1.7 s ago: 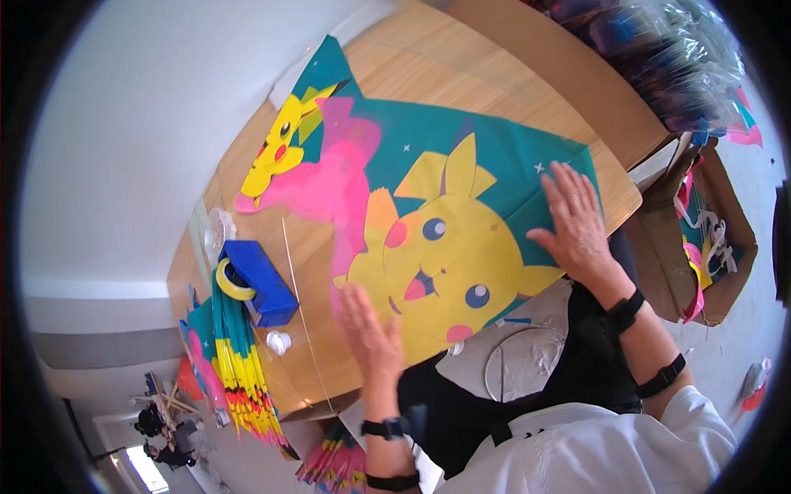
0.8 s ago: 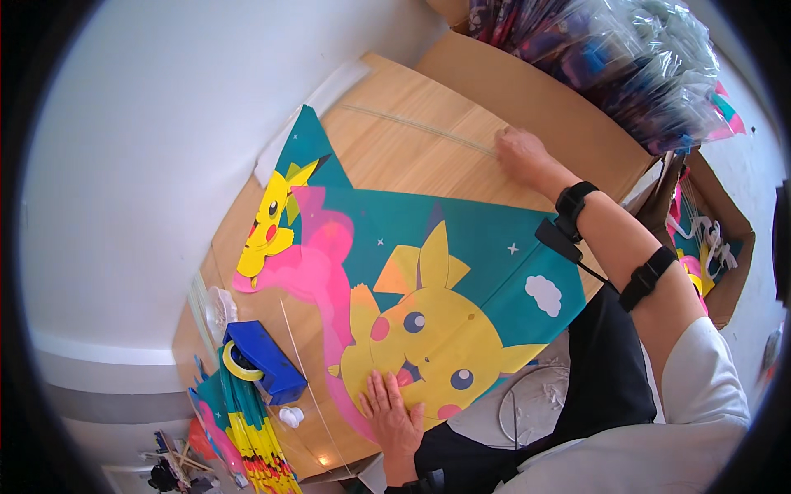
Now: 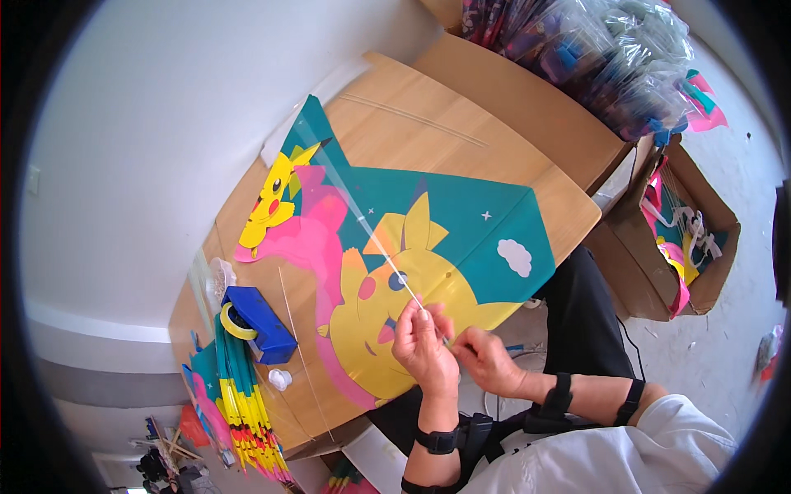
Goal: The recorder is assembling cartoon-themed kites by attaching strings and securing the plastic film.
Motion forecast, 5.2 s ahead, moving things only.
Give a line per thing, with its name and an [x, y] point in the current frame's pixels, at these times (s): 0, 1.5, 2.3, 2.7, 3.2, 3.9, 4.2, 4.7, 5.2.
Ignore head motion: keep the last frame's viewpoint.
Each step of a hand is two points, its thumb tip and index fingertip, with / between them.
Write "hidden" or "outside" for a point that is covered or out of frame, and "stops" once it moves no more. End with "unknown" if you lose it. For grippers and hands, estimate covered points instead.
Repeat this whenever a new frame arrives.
thin translucent kite spine rod: [386, 253] [462, 265] [465, 264] [457, 270] [462, 267] [453, 271] stops
thin white stick: [300, 364] [300, 364] [300, 364] [300, 364] [300, 364] [309, 355] [340, 379] [351, 422] [350, 432]
left hand: [422, 310]/[422, 296] [404, 326]/[403, 318] [448, 282]/[446, 273] [435, 292]/[433, 283] [451, 278]/[450, 275] [328, 399]/[328, 403] [372, 409]/[372, 412] [255, 347]/[263, 348] [251, 350]/[252, 363]
right hand: [456, 351]/[461, 350] [485, 258]/[496, 222] [486, 259]/[497, 221] [484, 260]/[495, 220] [488, 258]/[498, 217] [410, 357]/[410, 352] [348, 392]/[359, 399] [382, 441]/[391, 447] [371, 443]/[381, 447]

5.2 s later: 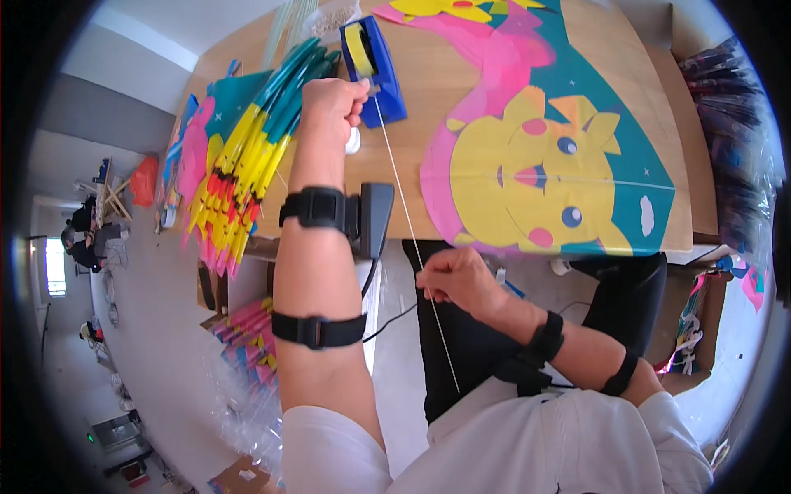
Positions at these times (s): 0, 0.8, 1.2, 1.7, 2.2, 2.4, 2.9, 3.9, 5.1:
thin white stick: [417, 247] [432, 217] [413, 152] stops
long strip of clear tape: [373, 90] [392, 243] [389, 233] [395, 233] [398, 227] [398, 221] [376, 234] [612, 192] [597, 183]
left hand: [369, 77]/[359, 89] [421, 391]/[418, 391] [422, 391]/[420, 394] [419, 390]/[417, 394] [417, 387]/[417, 389] [412, 378]/[412, 381] [373, 391]/[373, 392] [450, 194]/[449, 185] [455, 173]/[452, 170]
right hand: [420, 278]/[426, 289] [432, 223]/[439, 235] [393, 105]/[398, 115] [396, 115]/[402, 120] [389, 107]/[393, 108] [386, 106]/[395, 109] [391, 110]/[400, 108] [682, 204]/[683, 211] [674, 197]/[676, 200]

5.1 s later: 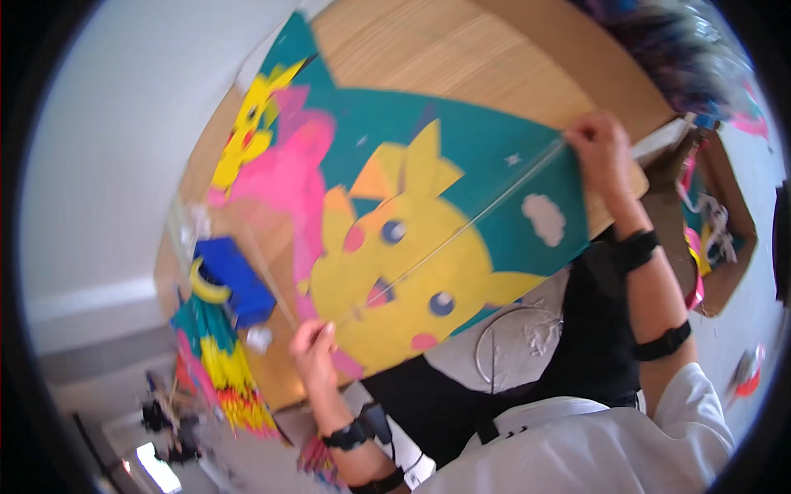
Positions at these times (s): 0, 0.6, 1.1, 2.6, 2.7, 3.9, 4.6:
Pikachu kite film: [414, 235] [414, 235] [410, 239] [391, 183] [394, 180] [408, 173] [373, 220]
thin translucent kite spine rod: [467, 225] [467, 225] [468, 227] [470, 205] [472, 202] hidden [448, 222]
left hand: [330, 326]/[326, 325] [346, 320]/[343, 322] [329, 336]/[320, 334] [547, 138]/[555, 127] [547, 138]/[556, 127] [484, 113]/[473, 107] [417, 327]/[405, 308]
right hand: [572, 132]/[579, 131] [573, 129]/[580, 129] [575, 128]/[584, 130] [558, 146]/[561, 142] [560, 146]/[561, 140] [488, 185]/[478, 201] [537, 255]/[479, 279]

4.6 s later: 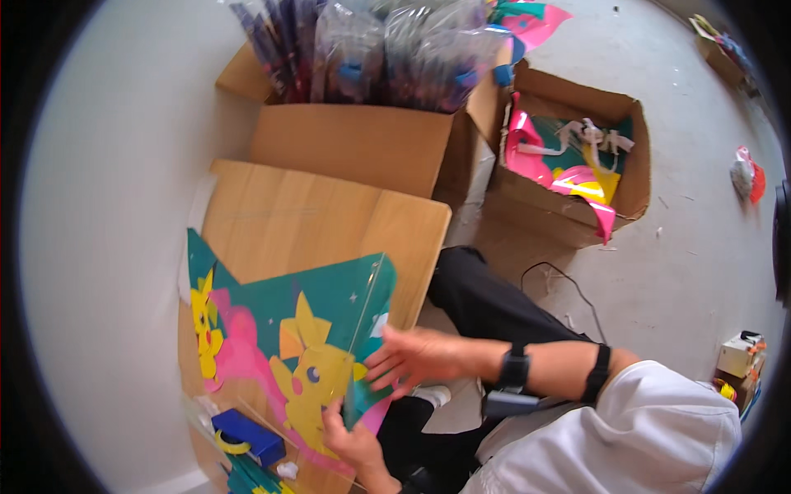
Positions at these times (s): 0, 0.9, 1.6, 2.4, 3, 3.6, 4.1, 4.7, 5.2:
Pikachu kite film: [315, 352] [312, 333] [312, 352] [319, 359] [321, 358] [305, 355] [299, 337] [299, 328] [301, 329]
left hand: [352, 408]/[337, 400] [261, 328]/[262, 326] [275, 407]/[271, 406] [261, 455]/[262, 458] [278, 459]/[282, 459] [284, 401]/[285, 403] [366, 269]/[367, 269] [365, 265]/[366, 266] [362, 263]/[361, 266]
right hand: [384, 328]/[373, 360] [386, 282]/[383, 284] [384, 252]/[386, 259] [389, 250]/[390, 254] [389, 250]/[391, 253] [382, 269]/[386, 268] [381, 273]/[375, 276] [380, 274]/[372, 274] [373, 268]/[375, 276]

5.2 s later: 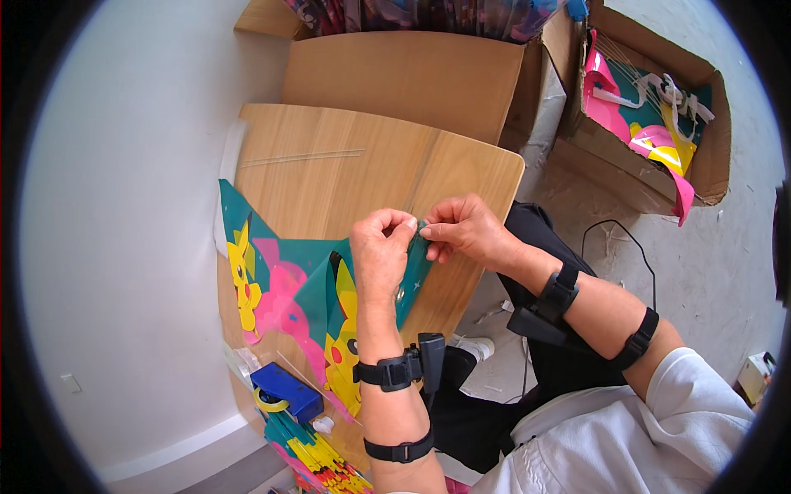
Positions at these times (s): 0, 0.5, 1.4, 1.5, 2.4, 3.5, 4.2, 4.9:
Pikachu kite film: [336, 299] [328, 291] [327, 288] [323, 287] [377, 349] [364, 331] stops
left hand: [408, 221]/[407, 223] [426, 239]/[416, 229] [420, 234]/[414, 237] [415, 255]/[400, 255] [509, 354]/[493, 329] [459, 285]/[450, 286] [464, 281]/[451, 279] [465, 281]/[459, 280]
right hand: [421, 228]/[424, 237] [421, 233]/[426, 241] [421, 237]/[425, 243] [426, 232]/[428, 238] [465, 270]/[456, 279] [467, 256]/[472, 267] [472, 256]/[481, 271] [469, 256]/[482, 268]

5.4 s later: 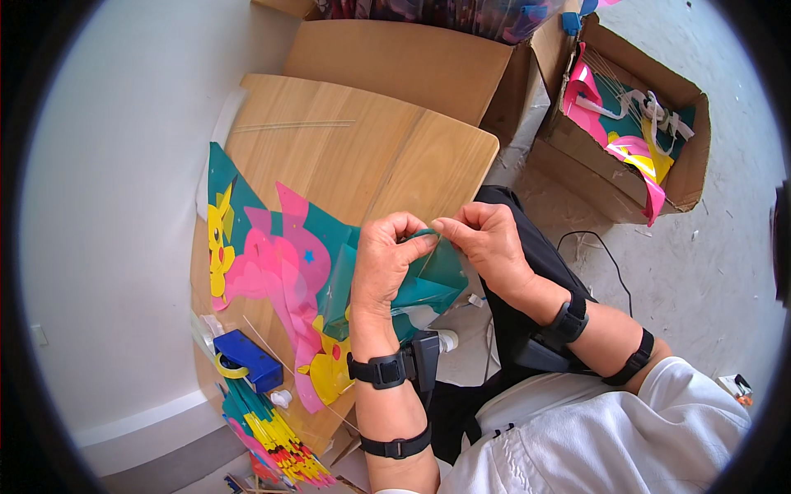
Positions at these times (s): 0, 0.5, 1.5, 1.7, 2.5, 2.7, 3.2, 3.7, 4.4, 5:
Pikachu kite film: [337, 278] [339, 273] [307, 297] [303, 310] [279, 326] [278, 330] [200, 358] [219, 440] [229, 439] [229, 439]
thin translucent kite spine rod: [426, 262] [429, 258] [430, 243] [437, 241] hidden hidden hidden hidden hidden hidden
left hand: [436, 239]/[430, 236] [435, 229]/[435, 232] [396, 286]/[376, 266] [400, 317]/[364, 296] [321, 350]/[304, 347] [335, 369]/[321, 362] [260, 400]/[258, 397] [246, 470]/[235, 465] [282, 401]/[281, 403] [272, 405]/[272, 408]
right hand: [436, 222]/[452, 241] [438, 226]/[456, 227] [447, 227]/[448, 245] [454, 225]/[449, 242] [379, 221]/[386, 233] [376, 219]/[384, 229] [388, 211]/[388, 214] [400, 239]/[401, 242] [401, 240]/[401, 244] [398, 262]/[396, 263]

